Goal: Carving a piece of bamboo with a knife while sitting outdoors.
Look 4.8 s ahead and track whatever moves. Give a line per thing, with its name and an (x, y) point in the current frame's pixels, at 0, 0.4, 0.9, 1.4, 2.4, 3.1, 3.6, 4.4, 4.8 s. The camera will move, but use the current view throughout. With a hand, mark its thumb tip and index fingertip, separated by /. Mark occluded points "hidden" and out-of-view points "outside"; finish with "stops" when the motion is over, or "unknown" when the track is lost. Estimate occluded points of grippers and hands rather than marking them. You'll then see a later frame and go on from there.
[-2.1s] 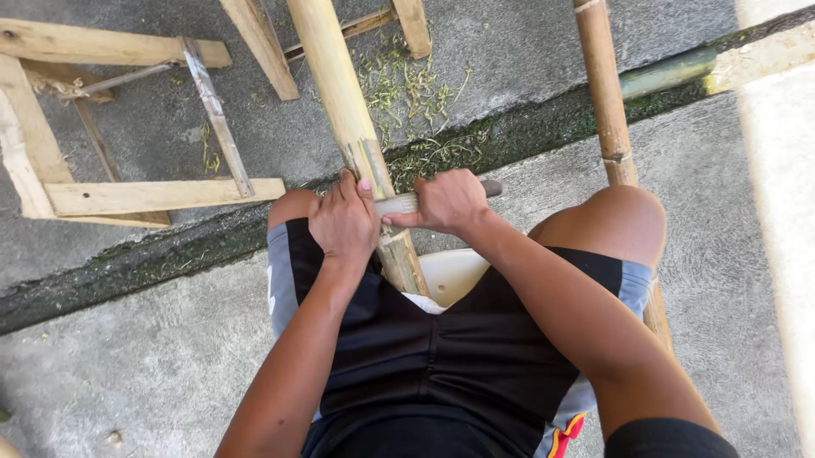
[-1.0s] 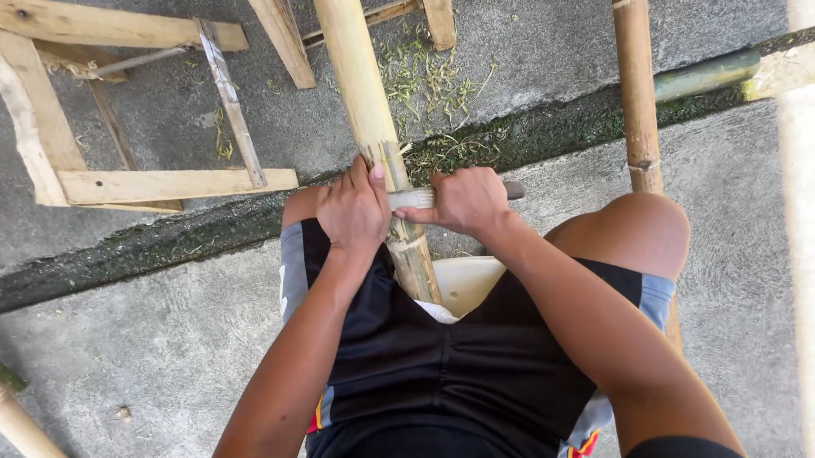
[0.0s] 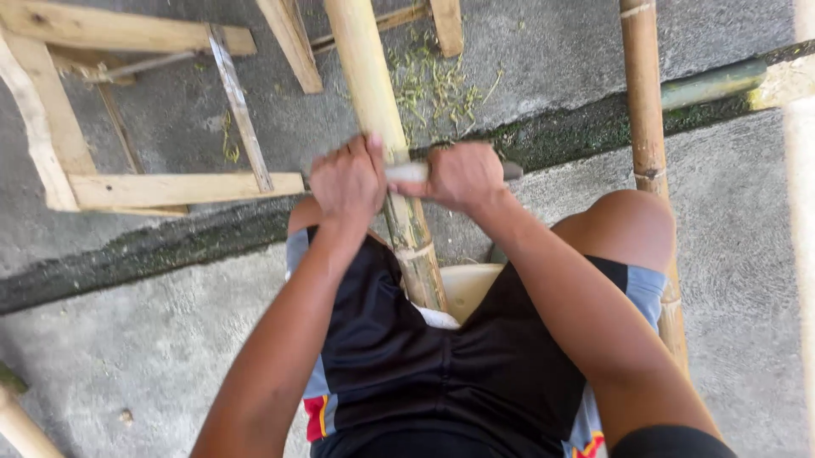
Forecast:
steel knife with dark handle: (414, 173) (415, 167) (421, 154) (432, 100) (412, 163) (426, 118) (503, 181) (461, 232) (446, 201)
pale scraped bamboo pole: (374, 108) (374, 108) (374, 108) (374, 108) (352, 121) (351, 111) (384, 118) (395, 133) (378, 115)
left hand: (373, 134)/(363, 148) (374, 134)/(367, 152) (382, 125)/(371, 148) (402, 67)/(360, 5) (422, 222)/(406, 193) (421, 222)/(402, 191) (402, 208)/(415, 200) (422, 241)/(411, 215) (448, 245)/(416, 209)
right hand: (393, 191)/(445, 176) (392, 186)/(446, 168) (396, 171)/(444, 160) (433, 116)/(454, 140) (399, 183)/(448, 152) (400, 133)/(463, 121) (478, 193)/(487, 210) (449, 243)/(482, 232) (430, 219)/(473, 195)

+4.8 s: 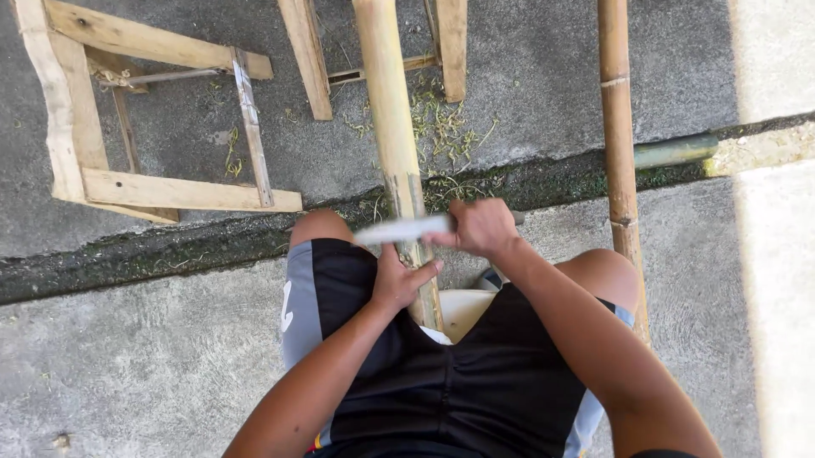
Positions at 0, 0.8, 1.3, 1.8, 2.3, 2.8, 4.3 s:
steel knife with dark handle: (438, 225) (442, 208) (438, 202) (442, 196) (432, 190) (437, 181) (431, 224)
right hand: (424, 240)/(462, 223) (427, 225)/(468, 211) (424, 219)/(463, 205) (428, 212)/(468, 201) (426, 202)/(458, 211) (429, 191)/(463, 199) (419, 239)/(460, 223)

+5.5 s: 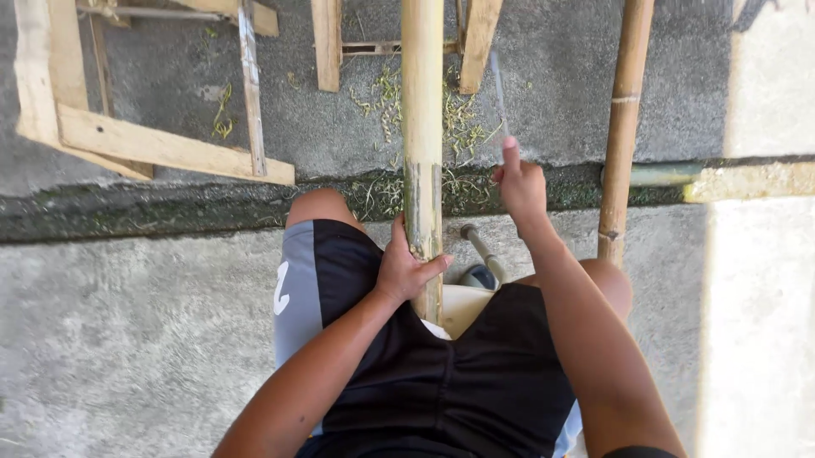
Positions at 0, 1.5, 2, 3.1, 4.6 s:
steel knife with dark handle: (504, 125) (452, 246) (467, 264) (467, 343) (466, 346)
pale scraped bamboo pole: (423, 134) (428, 132) (440, 143) (409, 138) (412, 143)
left hand: (448, 256)/(414, 207) (413, 243)/(409, 244) (415, 233)/(403, 234) (425, 273)/(410, 252) (424, 263)/(404, 241)
right hand: (511, 140)/(496, 184) (449, 253)/(467, 265) (443, 270)/(479, 264) (470, 373)/(478, 377) (468, 373)/(461, 362)

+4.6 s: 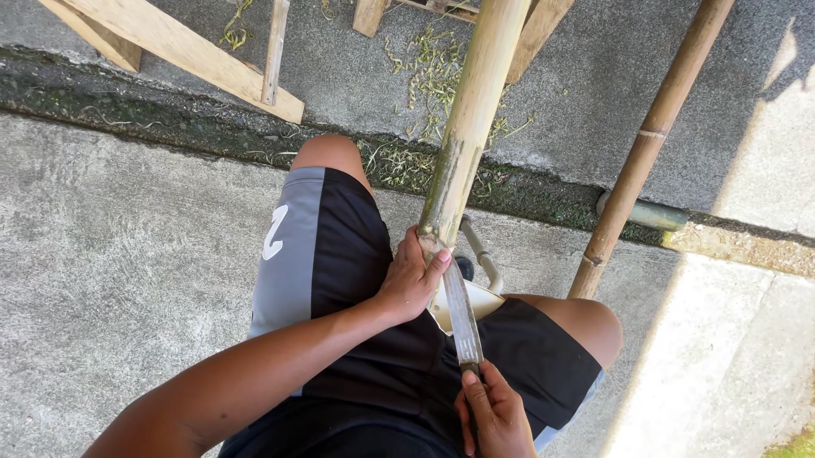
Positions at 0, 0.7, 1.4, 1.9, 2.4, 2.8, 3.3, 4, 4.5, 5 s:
steel knife with dark handle: (467, 346) (478, 340) (488, 330) (482, 336) (489, 334) (499, 319) (486, 334) (488, 336) (488, 333) (478, 325)
right hand: (467, 374)/(457, 360) (481, 366)/(467, 366) (494, 361)/(483, 364) (486, 366)/(477, 356) (489, 365)/(489, 357) (502, 346)/(496, 338) (487, 362)/(486, 352) (490, 365)/(491, 348) (489, 362)/(485, 348) (477, 353)/(472, 358)

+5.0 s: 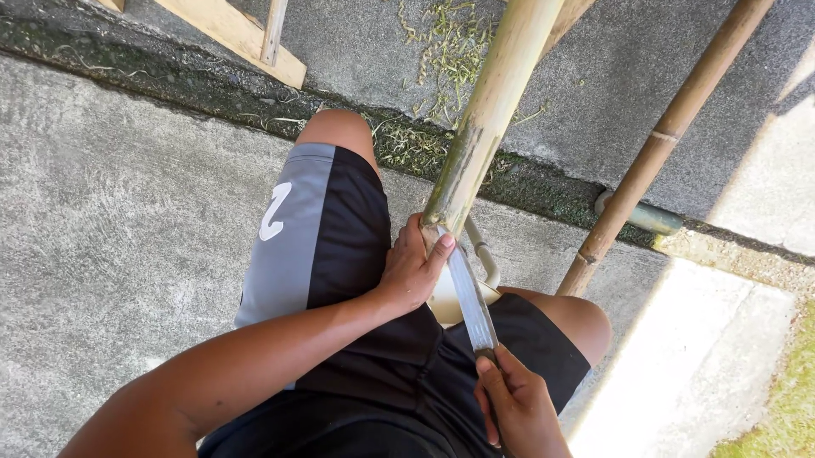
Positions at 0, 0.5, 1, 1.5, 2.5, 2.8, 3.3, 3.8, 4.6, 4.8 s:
right hand: (479, 363)/(472, 366) (493, 378)/(488, 359) (489, 370)/(481, 372) (485, 380)/(476, 370) (487, 372)/(487, 352) (485, 369)/(484, 342) (495, 366)/(483, 351) (483, 372)/(484, 347) (476, 370)/(474, 354) (468, 373)/(472, 349)

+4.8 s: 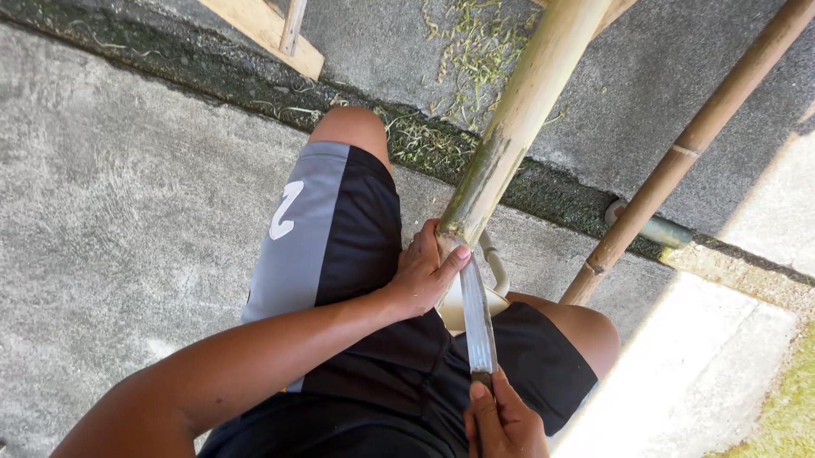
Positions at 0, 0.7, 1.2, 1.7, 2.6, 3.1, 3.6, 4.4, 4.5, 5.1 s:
steel knife with dark handle: (480, 352) (486, 354) (510, 344) (504, 345) (492, 347) (504, 347) (477, 351) (469, 333) (471, 345) (461, 329)
left hand: (465, 249)/(446, 223) (466, 253)/(441, 219) (469, 247)/(442, 219) (469, 246)/(442, 218) (466, 249)/(440, 216) (468, 245)/(445, 219) (465, 248)/(444, 221) (464, 246)/(442, 218) (463, 245)/(442, 218) (449, 231)/(444, 225)
right hand: (474, 384)/(478, 358) (484, 384)/(483, 363) (506, 377)/(506, 346) (503, 375)/(500, 355) (490, 374)/(491, 349) (500, 375)/(499, 347) (473, 380)/(474, 350) (463, 366)/(462, 340) (463, 372)/(466, 346) (455, 358)/(457, 333)

